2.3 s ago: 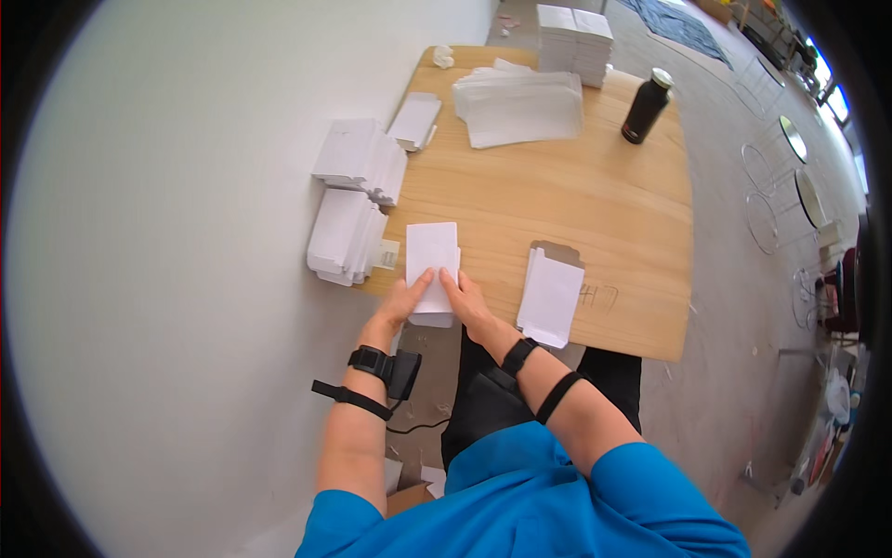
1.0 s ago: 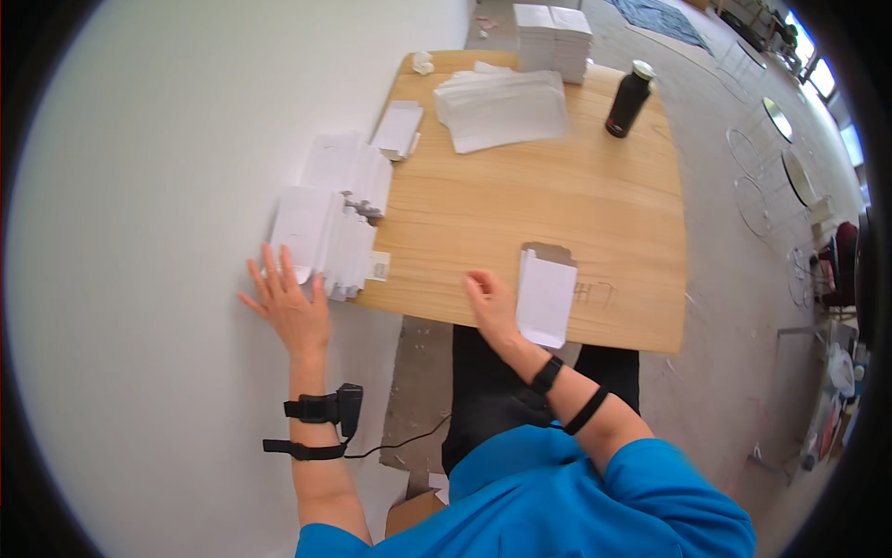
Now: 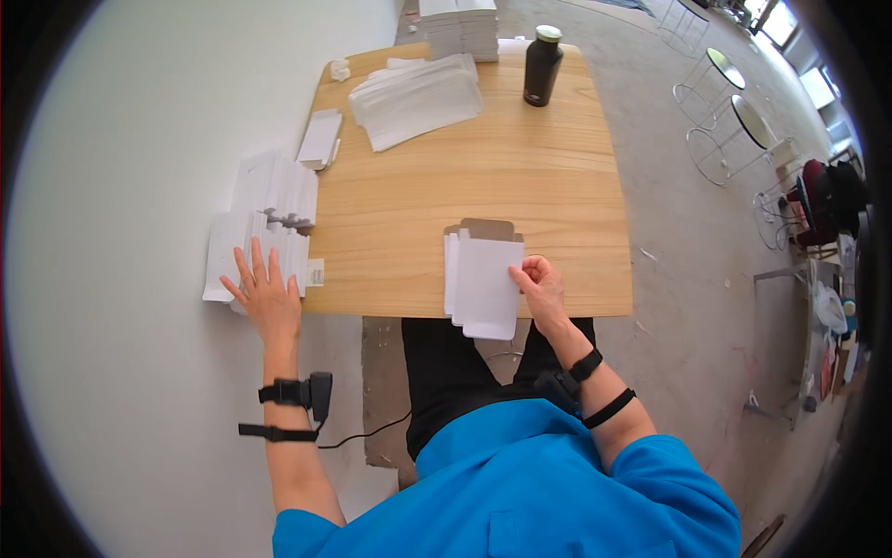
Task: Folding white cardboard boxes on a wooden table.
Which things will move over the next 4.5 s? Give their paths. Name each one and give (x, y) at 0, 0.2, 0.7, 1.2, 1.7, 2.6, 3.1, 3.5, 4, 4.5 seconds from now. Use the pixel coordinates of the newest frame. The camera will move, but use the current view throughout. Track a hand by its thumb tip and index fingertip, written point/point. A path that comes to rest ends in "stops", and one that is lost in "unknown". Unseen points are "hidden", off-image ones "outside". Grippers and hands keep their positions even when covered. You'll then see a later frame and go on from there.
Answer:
white cardboard box: (491, 282) (480, 309) (502, 344) (499, 320) (499, 297) (498, 340) (499, 355) (499, 376) (501, 400) (502, 408)
left hand: (290, 282)/(271, 247) (441, 318)/(448, 291) (498, 359)/(495, 331) (513, 368)/(471, 294) (517, 337)/(457, 275) (487, 343)/(439, 289) (491, 365)/(448, 326) (490, 369)/(467, 325) (487, 370)/(477, 357) (479, 373)/(478, 355)
right hand: (511, 267)/(516, 267) (507, 289)/(511, 288) (512, 337)/(528, 302) (507, 306)/(524, 304) (513, 328)/(506, 295) (520, 334)/(535, 286) (527, 345)/(529, 308) (526, 349)/(528, 330) (542, 322)/(528, 333) (521, 360)/(511, 358)

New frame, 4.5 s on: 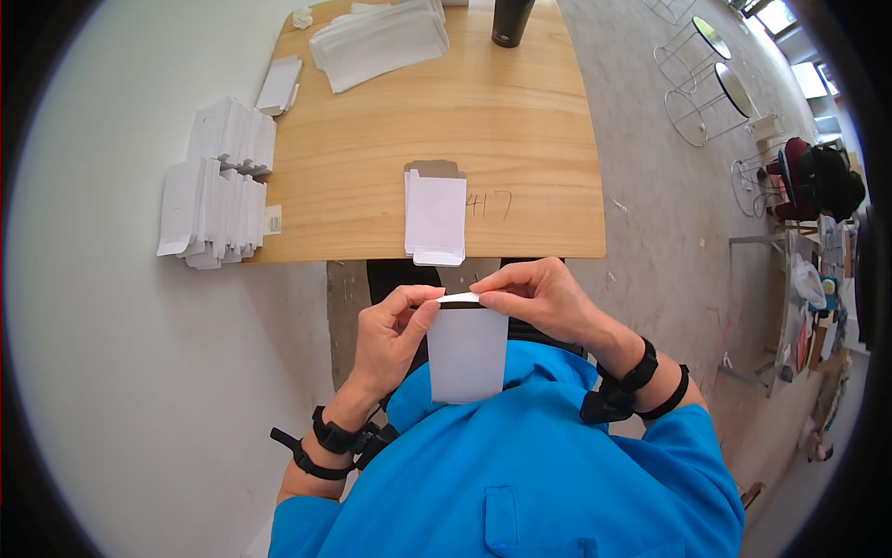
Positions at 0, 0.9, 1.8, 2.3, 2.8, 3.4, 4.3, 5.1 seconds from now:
white cardboard box: (467, 350) (466, 357) (461, 358) (458, 348) (456, 325) (473, 335) (475, 339) (475, 345)
left hand: (440, 311)/(439, 293) (442, 319)/(448, 303) (434, 342)/(443, 309) (435, 341)/(436, 293) (444, 334)/(436, 284) (449, 332)/(451, 299) (454, 338)/(455, 299) (453, 338)/(458, 307)
right hand: (485, 296)/(475, 295) (486, 317)/(480, 305) (504, 311)/(493, 309) (499, 312)/(498, 307) (509, 289)/(507, 284) (513, 293)/(511, 297) (512, 312)/(510, 303) (513, 324)/(509, 306)

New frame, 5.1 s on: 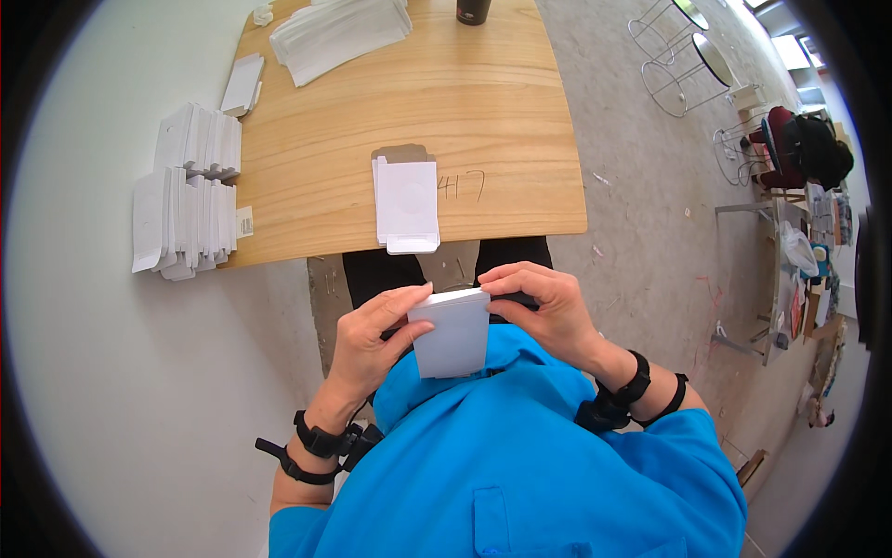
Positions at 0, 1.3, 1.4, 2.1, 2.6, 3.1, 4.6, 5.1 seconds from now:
white cardboard box: (450, 335) (293, 217) stops
white cardboard box with curved cutout: (408, 199) (424, 201) (424, 202) (429, 221) (420, 224) (416, 225) (392, 267) (401, 266)
left hand: (430, 327)/(433, 295) (332, 208)/(317, 191) (372, 216)/(356, 199) (433, 272)/(395, 206) unknown
right hand: (493, 309)/(487, 290) (442, 194)/(457, 194) (449, 197)/(458, 196) (445, 236)/(461, 197) (432, 235)/(447, 200) (451, 239)/(461, 202) (403, 243)/(403, 242) (417, 273)/(413, 266)

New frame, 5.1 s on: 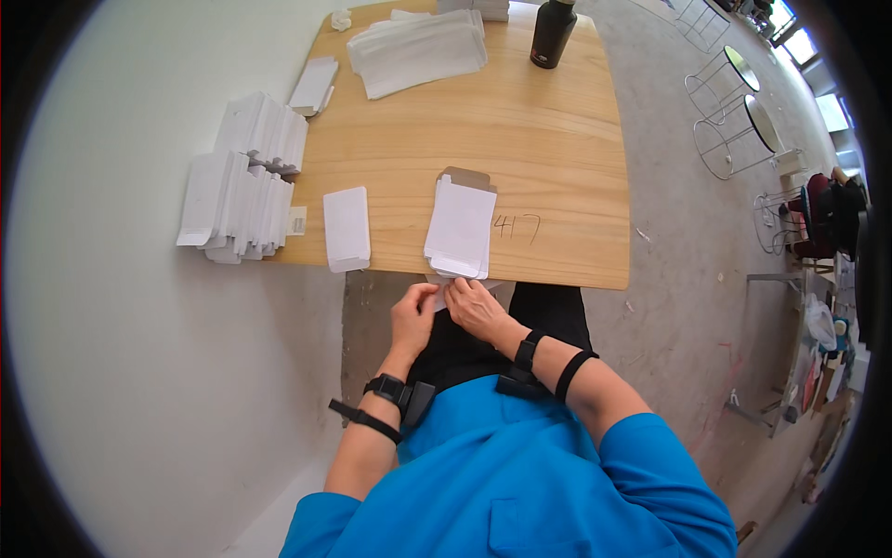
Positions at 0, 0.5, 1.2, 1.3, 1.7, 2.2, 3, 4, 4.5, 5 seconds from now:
white cardboard box with curved cutout: (445, 294) (463, 351) (496, 338) (493, 349) (498, 308) (470, 328) (496, 341) (488, 378) (443, 401) (457, 372)
left hand: (428, 302)/(425, 288) (417, 370)/(492, 345) (513, 368)/(459, 305) (507, 370)/(466, 308) (485, 377)/(461, 353) (407, 375)/(390, 294) (455, 338)/(469, 306) (475, 384)/(483, 347) (488, 429)/(472, 357) (476, 402)/(455, 334)
right hand: (459, 303)/(456, 296) (494, 344)/(488, 342) (527, 375)/(614, 322) (535, 363)/(634, 319) (557, 312)/(556, 302) (552, 304)/(552, 296) (529, 354)/(509, 338) (503, 375)/(524, 364) (475, 402)/(486, 388) (477, 362)/(484, 342)

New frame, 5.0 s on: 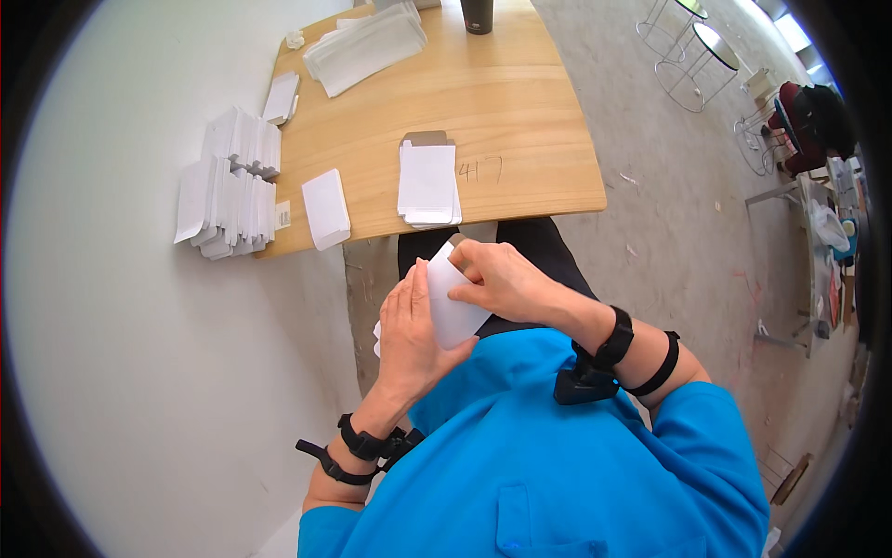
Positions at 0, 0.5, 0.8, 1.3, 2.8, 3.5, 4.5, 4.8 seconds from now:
white cardboard box with curved cutout: (440, 304) (454, 271) (465, 271) (467, 249) (501, 329) (514, 345) (510, 347) (508, 340)
left hand: (471, 340)/(428, 262) (479, 297)/(431, 238) (446, 269)/(433, 240) (462, 283)/(455, 256) (478, 315)/(466, 289) (469, 308)/(470, 292) (480, 332)/(483, 309) (477, 338)/(478, 300)
right hand: (457, 288)/(462, 270) (473, 273)/(469, 240) (490, 240)/(481, 242) (493, 268)/(480, 265) (520, 285)/(518, 272) (538, 292)/(527, 290) (542, 320)/(530, 302) (542, 318)/(534, 281)

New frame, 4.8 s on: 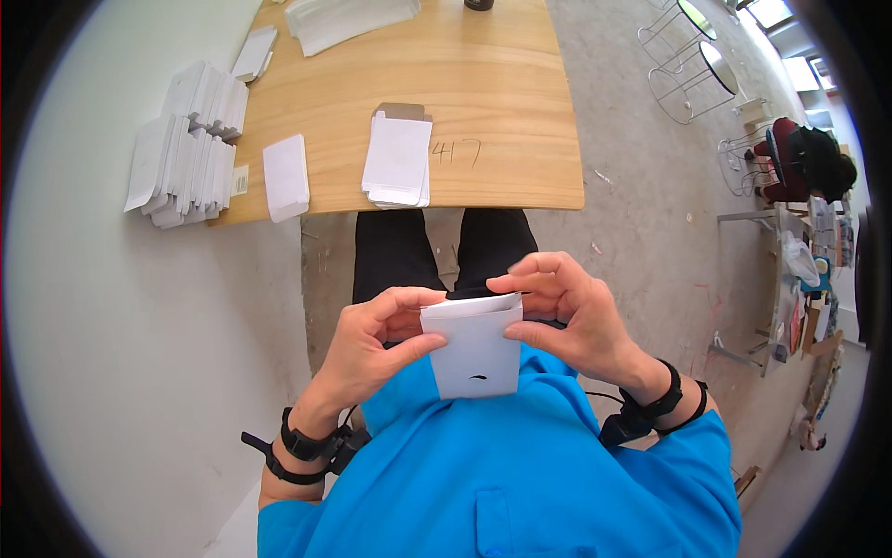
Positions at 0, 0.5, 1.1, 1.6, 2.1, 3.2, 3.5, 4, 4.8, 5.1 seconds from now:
white cardboard box with curved cutout: (474, 347) (473, 348) (475, 345) (473, 343) (470, 347) (471, 344) (472, 341) (430, 229) (432, 237) (438, 241)
left hand: (440, 341)/(443, 300) (439, 340)/(441, 300) (440, 335)/(443, 293) (432, 323)/(438, 293) (425, 327)/(440, 305) (433, 323)/(443, 291) (439, 325)/(442, 283) (457, 263)/(388, 186) (461, 281)/(420, 181) (471, 280)/(425, 191)
right hand: (512, 329)/(508, 288) (513, 316)/(517, 297) (516, 303)/(513, 289) (523, 297)/(509, 284) (524, 312)/(507, 288) (509, 304)/(504, 283) (509, 299)/(502, 287) (475, 225)/(483, 195) (496, 255)/(480, 228) (479, 265)/(475, 233)

